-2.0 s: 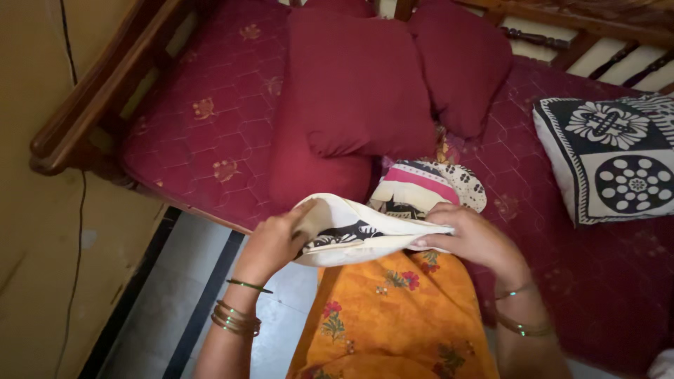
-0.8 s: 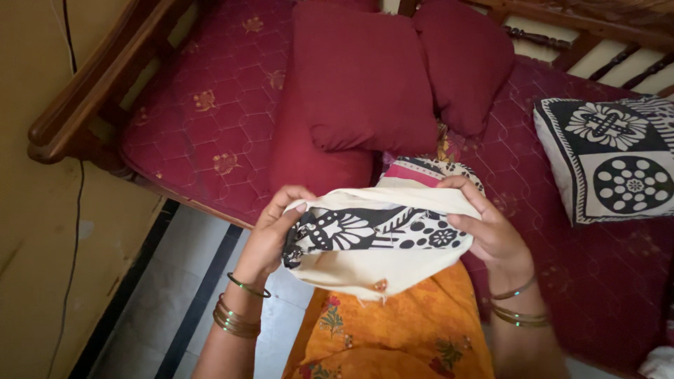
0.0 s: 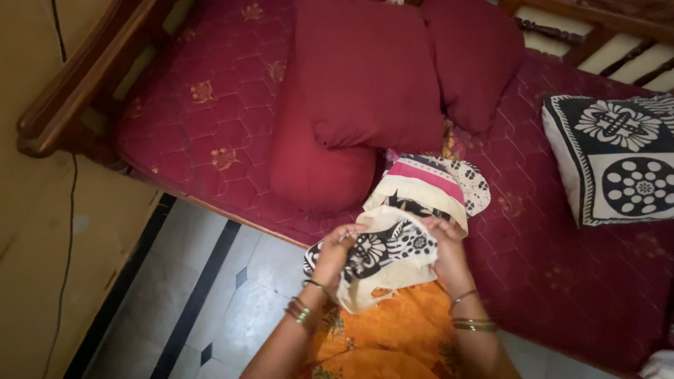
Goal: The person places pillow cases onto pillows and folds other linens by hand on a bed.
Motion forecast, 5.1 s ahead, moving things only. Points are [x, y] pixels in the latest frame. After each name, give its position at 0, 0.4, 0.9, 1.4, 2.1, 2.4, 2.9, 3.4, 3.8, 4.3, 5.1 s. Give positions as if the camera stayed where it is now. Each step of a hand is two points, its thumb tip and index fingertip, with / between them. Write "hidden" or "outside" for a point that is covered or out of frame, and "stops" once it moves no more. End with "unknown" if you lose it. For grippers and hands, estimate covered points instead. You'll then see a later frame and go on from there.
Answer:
cream pillowcase with black pattern: [381, 253] [382, 257] [379, 253] [361, 252] [384, 249] [389, 262] [371, 237] [357, 245] [367, 253] [368, 285] [356, 219]
square maroon pillow: [369, 76] [369, 76] [369, 76] [371, 69] [383, 139] [518, 200] [561, 236] [555, 266] [570, 289] [573, 311] [403, 356]
left hand: [355, 235]/[364, 230] [362, 245]/[370, 236] [385, 257]/[393, 237] [383, 255]/[392, 239] [383, 253]/[392, 236] [369, 251]/[380, 236] [335, 215]/[340, 177] [346, 210]/[351, 165] [364, 218]/[379, 174] [359, 223]/[394, 178] [355, 243]/[374, 229]
right hand: [430, 228]/[424, 225] [420, 235]/[414, 231] [407, 193]/[421, 170] [354, 146]/[362, 95] [428, 188]/[431, 172] [592, 204]/[587, 185] [651, 226]/[653, 196] [673, 260]/outside outside [653, 308]/outside [385, 371]/[369, 345]

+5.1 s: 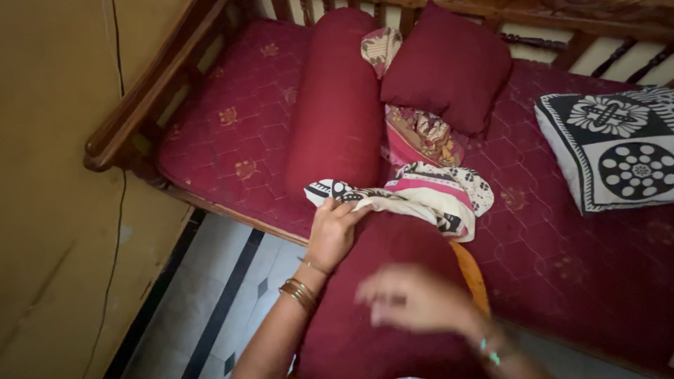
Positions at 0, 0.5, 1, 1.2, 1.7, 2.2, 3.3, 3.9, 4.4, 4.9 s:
cream pillowcase with black pattern: [353, 198] [344, 201] [354, 213] [368, 213] [366, 209] [362, 208] [367, 211] [380, 212] [356, 217] [367, 223]
square maroon pillow: [390, 300] [375, 300] [370, 305] [376, 306] [378, 299] [376, 296] [379, 296] [378, 300] [380, 305] [385, 311]
left hand: [352, 219]/[368, 206] [343, 227]/[352, 215] [325, 223]/[335, 208] [329, 238]/[342, 227] [304, 222]/[306, 204] [303, 230]/[307, 226] [306, 236]/[299, 226] [318, 237]/[312, 215] [387, 233]/[396, 215] [399, 249]/[409, 238]
right hand: [377, 321]/[364, 301] [388, 205]/[382, 194] [392, 228]/[393, 220] [432, 216]/[432, 206] [431, 225]/[422, 224] [430, 223]/[413, 218] [459, 262]/[452, 254] [448, 220]/[451, 212] [425, 224]/[429, 213] [444, 232]/[434, 227]

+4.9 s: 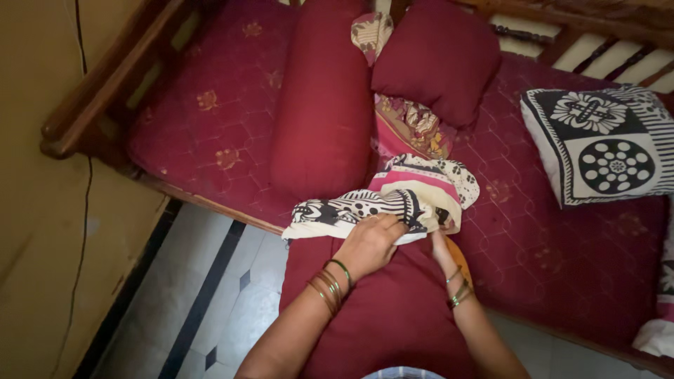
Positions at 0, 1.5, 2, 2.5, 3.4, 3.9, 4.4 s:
cream pillowcase with black pattern: [358, 213] [356, 201] [377, 198] [369, 198] [370, 194] [375, 196] [381, 211]
square maroon pillow: [377, 300] [377, 297] [380, 286] [376, 279] [379, 276] [373, 284] [378, 301]
left hand: [395, 241]/[404, 229] [418, 232]/[425, 225] [367, 220]/[378, 208] [294, 233]/[296, 220] [307, 221]/[309, 213] [317, 228]/[322, 216] [370, 247]/[372, 239]
right hand: [433, 219]/[423, 214] [423, 233]/[422, 217] [428, 219]/[433, 200] [428, 228]/[433, 215] [432, 205]/[438, 182] [357, 242]/[366, 207] [383, 234]/[377, 220]

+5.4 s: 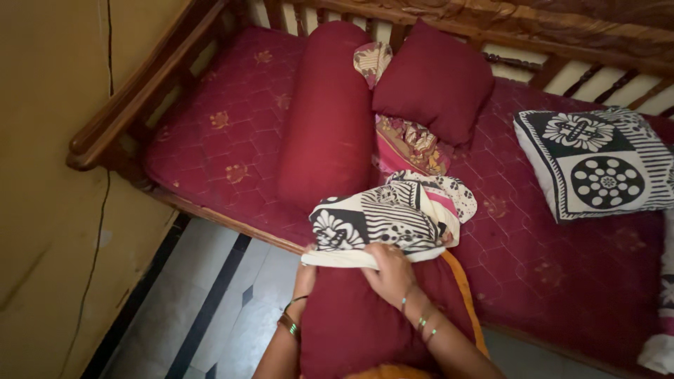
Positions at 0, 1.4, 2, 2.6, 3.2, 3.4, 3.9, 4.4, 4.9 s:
cream pillowcase with black pattern: [377, 225] [338, 177] [344, 186] [356, 198] [334, 206] [338, 207] [357, 185] [344, 207] [364, 166]
square maroon pillow: [374, 305] [362, 249] [361, 267] [364, 271] [354, 275] [358, 275] [369, 271] [365, 284] [367, 249]
left hand: [317, 244]/[324, 240] [378, 197]/[375, 192] [394, 226]/[399, 219] [309, 218]/[312, 205] [275, 247]/[271, 235] [298, 248]/[297, 238] [324, 209]/[311, 197] [308, 252]/[322, 226] [318, 233]/[314, 202]
right hand: [363, 263]/[367, 252] [388, 244]/[380, 230] [401, 224]/[401, 201] [414, 234]/[410, 215] [397, 230]/[394, 202] [404, 228]/[403, 206] [396, 259]/[387, 250] [402, 236]/[394, 230] [424, 184]/[414, 177]

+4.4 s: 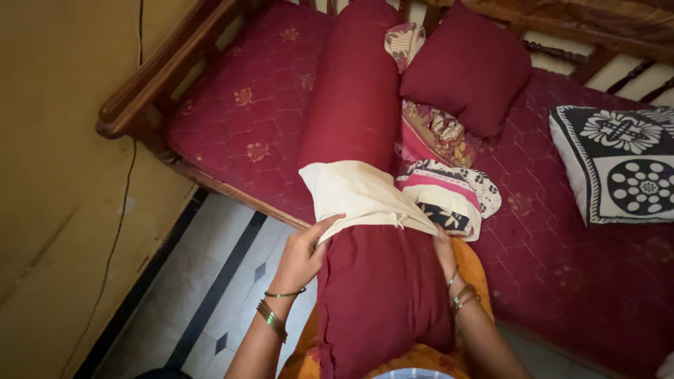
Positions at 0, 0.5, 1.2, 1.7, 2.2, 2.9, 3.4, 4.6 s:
cream pillowcase with black pattern: [363, 196] [389, 155] [370, 168] [374, 189] [381, 185] [375, 184] [373, 189] [364, 201]
square maroon pillow: [381, 276] [387, 241] [382, 241] [391, 269] [385, 255] [402, 243] [402, 246] [407, 261]
left hand: [326, 241]/[342, 215] [339, 222]/[335, 190] [354, 210]/[347, 194] [394, 250]/[399, 249] [323, 217]/[329, 195] [330, 227]/[344, 225] [317, 249]/[322, 233] [376, 258]/[390, 236]
right hand: [421, 229]/[413, 222] [451, 177]/[440, 169] [420, 205]/[429, 204] [415, 208]/[407, 191] [443, 222]/[438, 216] [433, 225]/[417, 222] [448, 218]/[423, 207] [440, 233]/[455, 195]

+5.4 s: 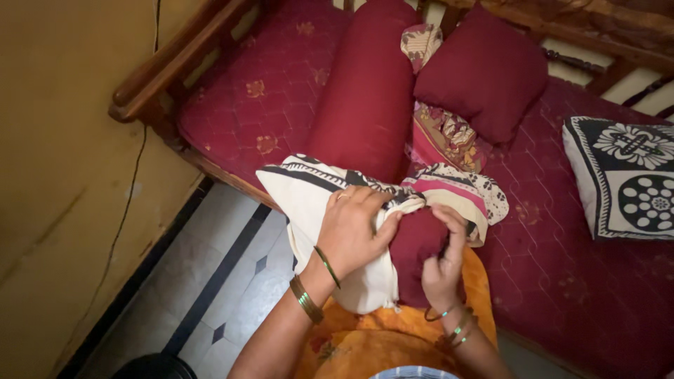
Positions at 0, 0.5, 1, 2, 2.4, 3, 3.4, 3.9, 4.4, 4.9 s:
cream pillowcase with black pattern: [337, 226] [358, 234] [399, 173] [401, 169] [402, 165] [400, 157] [415, 188] [390, 198] [388, 194] [397, 199]
square maroon pillow: [413, 253] [417, 285] [420, 315] [381, 227] [382, 218] [407, 217] [427, 276] [406, 268] [390, 262] [392, 263]
left hand: [400, 216]/[391, 196] [482, 270]/[484, 259] [453, 258]/[474, 222] [360, 193]/[350, 175] [340, 180]/[337, 169] [378, 195]/[380, 186] [418, 259]/[420, 250] [387, 229]/[385, 201] [376, 251]/[386, 213] [379, 240]/[382, 210]
right hand: [429, 245]/[435, 211] [404, 273]/[415, 235] [495, 227]/[488, 197] [374, 260]/[369, 217] [374, 250]/[363, 214] [398, 232]/[418, 196] [420, 226]/[424, 205] [345, 256]/[347, 233] [392, 249]/[396, 219] [398, 249]/[396, 244]

